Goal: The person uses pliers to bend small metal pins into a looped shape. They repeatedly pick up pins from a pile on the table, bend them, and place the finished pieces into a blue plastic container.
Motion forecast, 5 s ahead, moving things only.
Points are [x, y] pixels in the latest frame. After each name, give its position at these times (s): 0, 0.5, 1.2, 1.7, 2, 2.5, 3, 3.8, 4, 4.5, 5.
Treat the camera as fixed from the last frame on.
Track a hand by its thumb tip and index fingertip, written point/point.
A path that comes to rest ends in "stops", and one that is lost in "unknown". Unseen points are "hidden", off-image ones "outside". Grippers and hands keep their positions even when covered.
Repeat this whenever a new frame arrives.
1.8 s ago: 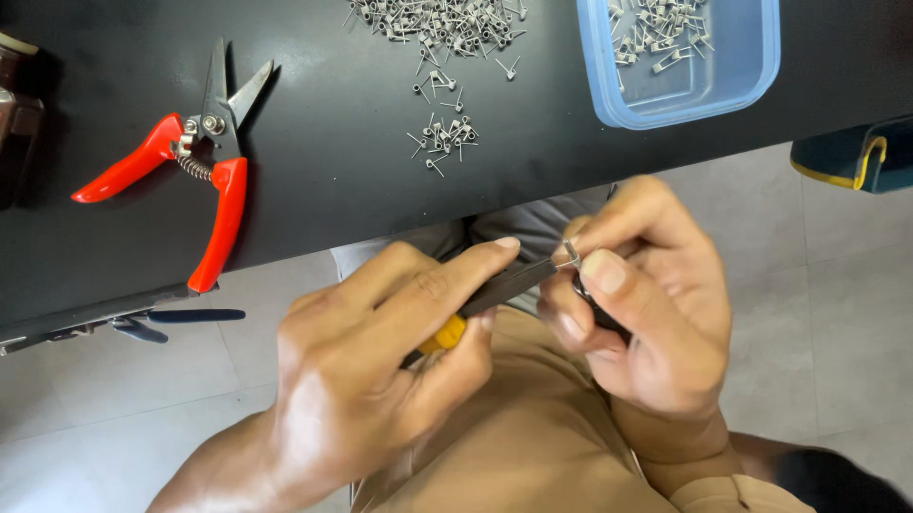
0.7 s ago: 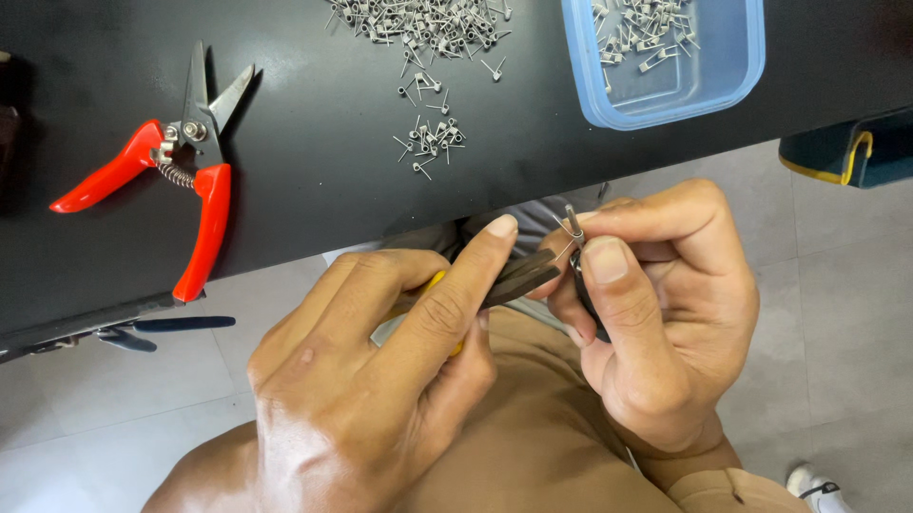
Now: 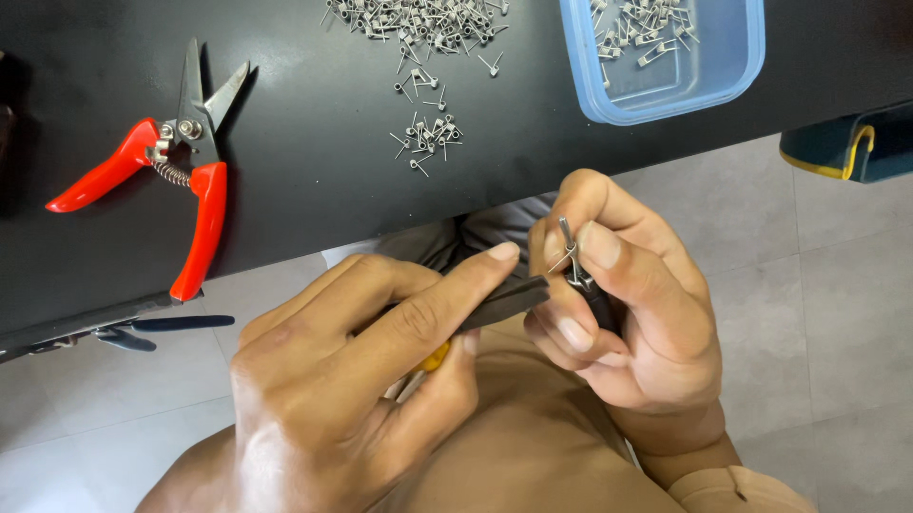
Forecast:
yellow-handled flat pliers: [442, 333] [435, 305] [111, 218] [293, 329] [481, 374] [513, 331] [541, 294] [246, 242] [200, 205] [372, 176] [387, 280]
black-handled metal rod tool: [588, 289] [599, 276] [679, 279] [675, 268] [671, 276] hidden hidden [650, 232] [658, 233] [516, 215] [507, 243]
red-handled shears: [181, 154] [181, 154] [181, 154] [299, 277] [539, 346] [643, 304] [639, 294] [279, 175] [214, 135] [211, 128] [211, 128]
small coiled metal pin: [571, 249] [562, 235] [716, 231] [718, 221] [717, 234] hidden hidden hidden hidden hidden hidden
left hand: [453, 302]/[495, 254] [424, 274]/[483, 217] [128, 197]/[153, 194] [153, 322]/[363, 235] [534, 425]/[540, 276] [648, 376]/[617, 251] [654, 359]/[621, 243] [335, 196]/[245, 129] [272, 157]/[192, 114] [372, 163]/[373, 156] [381, 215]/[418, 191]
right hand: [587, 231]/[567, 262] [570, 238]/[593, 225] [750, 246]/[709, 244] [734, 233]/[727, 244] [736, 245]/[726, 256] [747, 244]/[718, 239] [750, 238]/[715, 232] [674, 173]/[689, 101] [679, 187]/[682, 133] [505, 205]/[482, 162] [487, 213]/[451, 160]

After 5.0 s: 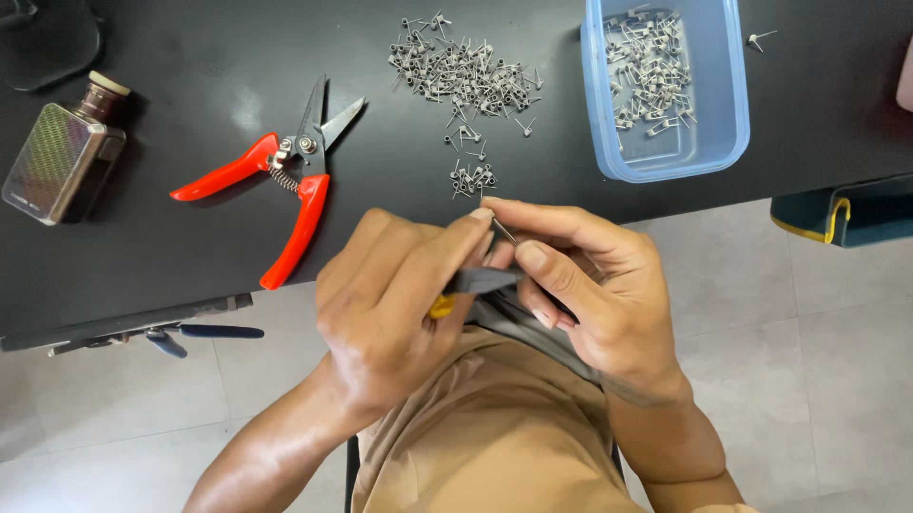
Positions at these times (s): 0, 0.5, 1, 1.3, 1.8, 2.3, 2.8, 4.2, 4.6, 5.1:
yellow-handled flat pliers: [444, 298] [460, 284] [483, 307] [484, 325] [486, 320] [503, 317] [510, 318] [437, 211] [424, 246] [461, 289]
black-handled metal rod tool: [542, 275] [602, 263] [610, 287] [621, 294] [604, 305] [609, 310] [627, 316] [615, 242] [537, 274] [602, 277]
small coiled metal pin: [485, 212] [551, 222] [565, 240] [576, 255] [585, 263] [602, 268] [612, 282] hidden hidden hidden
small coiled metal pin: hidden hidden hidden hidden hidden hidden hidden hidden [493, 237] [546, 233]
left hand: [441, 244]/[478, 227] [480, 278]/[501, 220] [494, 295]/[517, 239] [492, 305]/[517, 259] [509, 305]/[527, 254] [508, 295]/[552, 256] [506, 290]/[557, 265] [466, 194]/[442, 190] [482, 238]/[471, 249] [482, 276]/[503, 222]
right hand: [528, 249]/[498, 205] [560, 224]/[559, 213] [576, 256]/[595, 244] [591, 268]/[597, 253] [603, 279]/[590, 263] [624, 280]/[623, 272] [634, 276]/[623, 281] [618, 217]/[612, 169] [517, 258]/[497, 227] [552, 235]/[564, 227]

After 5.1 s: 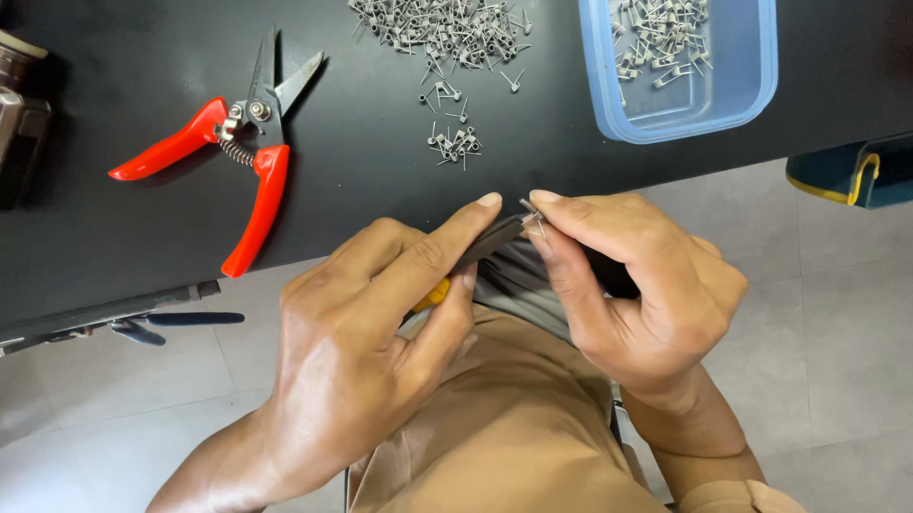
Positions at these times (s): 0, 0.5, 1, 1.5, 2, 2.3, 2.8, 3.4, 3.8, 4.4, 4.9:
yellow-handled flat pliers: [439, 284] [458, 319] [449, 308] [475, 304] [482, 321] [475, 314] [467, 310] [412, 184] [385, 187] [390, 195] [424, 283]
black-handled metal rod tool: [601, 266] [613, 283] [607, 294] [601, 289] [613, 300] [613, 300] [609, 291] [625, 216] [536, 228] [506, 233] [546, 252]
small coiled metal pin: [536, 217] [561, 236] [569, 248] [593, 238] [597, 258] [597, 259] [597, 256] hidden hidden hidden hidden
left hand: [464, 267]/[485, 205] [479, 295]/[502, 240] [488, 286]/[518, 236] [486, 281]/[526, 235] [508, 293]/[544, 244] [485, 283]/[530, 242] [466, 281]/[514, 232] [419, 196]/[442, 139] [390, 188]/[402, 153] [392, 188]/[400, 168] [403, 227]/[438, 227]
right hand: [543, 217]/[557, 209] [580, 251]/[590, 228] [591, 244]/[580, 249] [623, 247]/[612, 235] [621, 253]/[614, 261] [613, 243]/[597, 261] [626, 247]/[630, 249] [634, 183]/[627, 131] [528, 206]/[504, 173] [497, 215]/[472, 184] [483, 252]/[454, 223]

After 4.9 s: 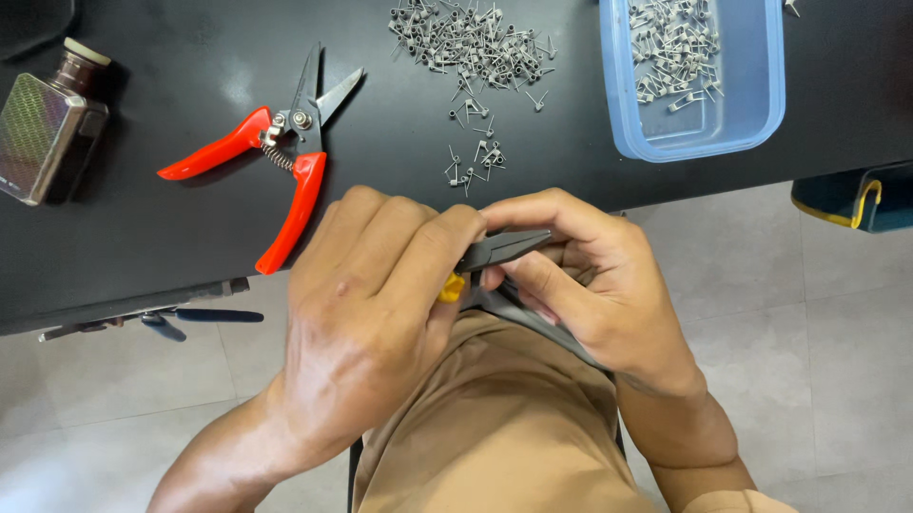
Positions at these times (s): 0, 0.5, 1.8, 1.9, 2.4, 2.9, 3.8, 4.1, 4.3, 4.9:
yellow-handled flat pliers: [454, 276] [465, 286] [482, 308] [483, 305] [484, 326] [483, 308] [427, 215] [451, 265] [466, 287] [462, 281]
black-handled metal rod tool: [565, 254] [611, 275] [592, 296] [590, 298] [617, 302] [637, 297] [556, 233] [546, 255] [537, 274] [607, 264]
small coiled metal pin: hidden [553, 223] [583, 254] [579, 259] [599, 266] [592, 254] hidden hidden hidden hidden
small coiled metal pin: hidden hidden hidden hidden hidden hidden hidden [482, 213] [500, 229] [555, 224]
left hand: [437, 224]/[468, 226] [482, 271]/[510, 213] [482, 287]/[528, 243] [480, 281]/[528, 237] [478, 287]/[537, 254] [472, 285]/[531, 233] [443, 192]/[444, 184] [428, 218]/[469, 223] [435, 231]/[491, 234] [477, 268]/[505, 208]
right hand: [505, 254]/[478, 226] [562, 235]/[577, 223] [611, 268]/[604, 254] [608, 268]/[601, 257] [615, 250]/[594, 278] [603, 260]/[623, 246] [555, 217]/[530, 176] [518, 240]/[486, 218] [528, 264]/[502, 233] [556, 224]/[577, 216]

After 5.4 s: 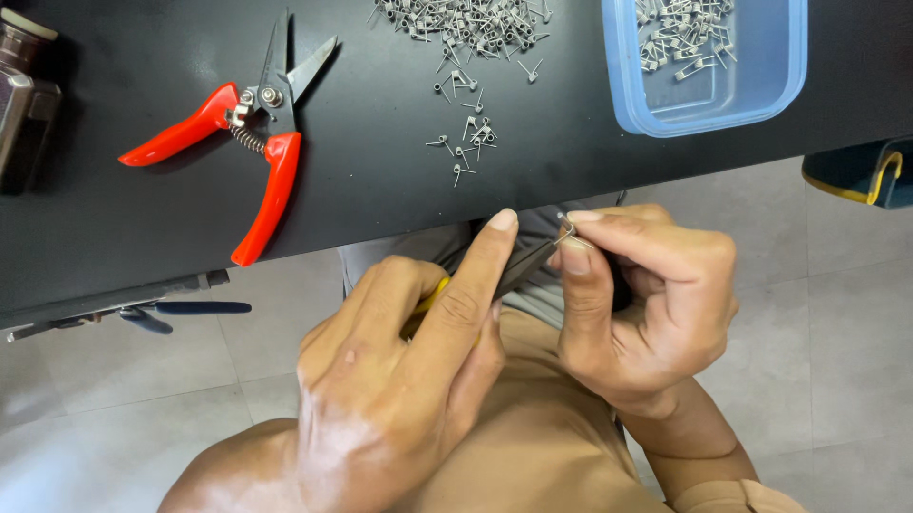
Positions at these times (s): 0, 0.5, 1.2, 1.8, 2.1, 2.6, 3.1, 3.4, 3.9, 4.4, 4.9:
yellow-handled flat pliers: [459, 305] [463, 310] [479, 298] [478, 307] [469, 299] [438, 271] [425, 219] [430, 242] [463, 266] [477, 313] [470, 308]
black-handled metal rod tool: [613, 278] [612, 298] [598, 288] [621, 293] [643, 283] [659, 241] [595, 249] [585, 257] [624, 251] [639, 274] [621, 294]
small coiled metal pin: [566, 229] [581, 257] [590, 246] [605, 249] [598, 234] [651, 201] hidden hidden hidden hidden hidden
small coiled metal pin: hidden hidden hidden hidden hidden hidden hidden [507, 228] [560, 204] [590, 229] [596, 237]
left hand: [476, 279]/[499, 221] [474, 276]/[520, 235] [476, 267]/[537, 222] [469, 275]/[530, 231] [446, 278]/[524, 213] [454, 242]/[480, 189] [473, 191]/[462, 187] [490, 225]/[491, 222] [475, 250]/[507, 187] [492, 285]/[528, 229] [512, 285]/[534, 226]
right hand: [576, 242]/[594, 222] [604, 257]/[599, 259] [620, 256]/[609, 247] [627, 235]/[606, 253] [608, 237]/[631, 227] [684, 197]/[677, 209] [535, 213]/[525, 198] [516, 238]/[534, 220] [564, 204]/[585, 193] [599, 234]/[617, 219] [622, 246]/[609, 233]

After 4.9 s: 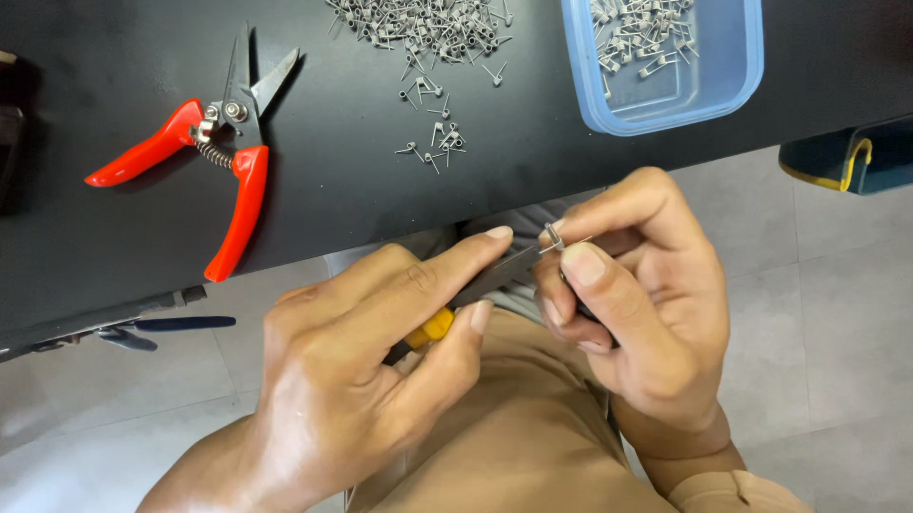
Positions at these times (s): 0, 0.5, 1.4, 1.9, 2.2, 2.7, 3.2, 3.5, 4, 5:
yellow-handled flat pliers: [434, 322] [456, 302] [450, 300] [430, 299] [383, 171] [391, 239] [441, 273] [451, 299] [446, 315] [464, 301]
black-handled metal rod tool: [583, 301] [576, 290] [616, 277] [614, 260] [642, 198] [563, 258] [603, 251] [610, 264] [599, 292] [595, 301]
small coiled metal pin: [556, 245] [564, 247] [566, 232] [589, 227] hidden hidden hidden hidden hidden hidden
small coiled metal pin: hidden hidden hidden hidden hidden [470, 227] [532, 209] [547, 219] [568, 253] [574, 254]
left hand: [477, 296]/[493, 237] [446, 273]/[508, 226] [445, 269]/[499, 220] [434, 257]/[474, 211] [411, 147]/[400, 140] [452, 214]/[462, 212] [462, 253]/[486, 190] [471, 268]/[492, 207] [481, 287]/[504, 239] [449, 270]/[516, 228]
right hand: [581, 254]/[571, 240] [595, 259]/[590, 246] [579, 229]/[600, 221] [621, 222]/[620, 227] [652, 153]/[662, 79] [496, 238]/[511, 231] [542, 207]/[546, 195] [562, 226]/[565, 205] [592, 244]/[581, 250] [600, 249]/[591, 250]

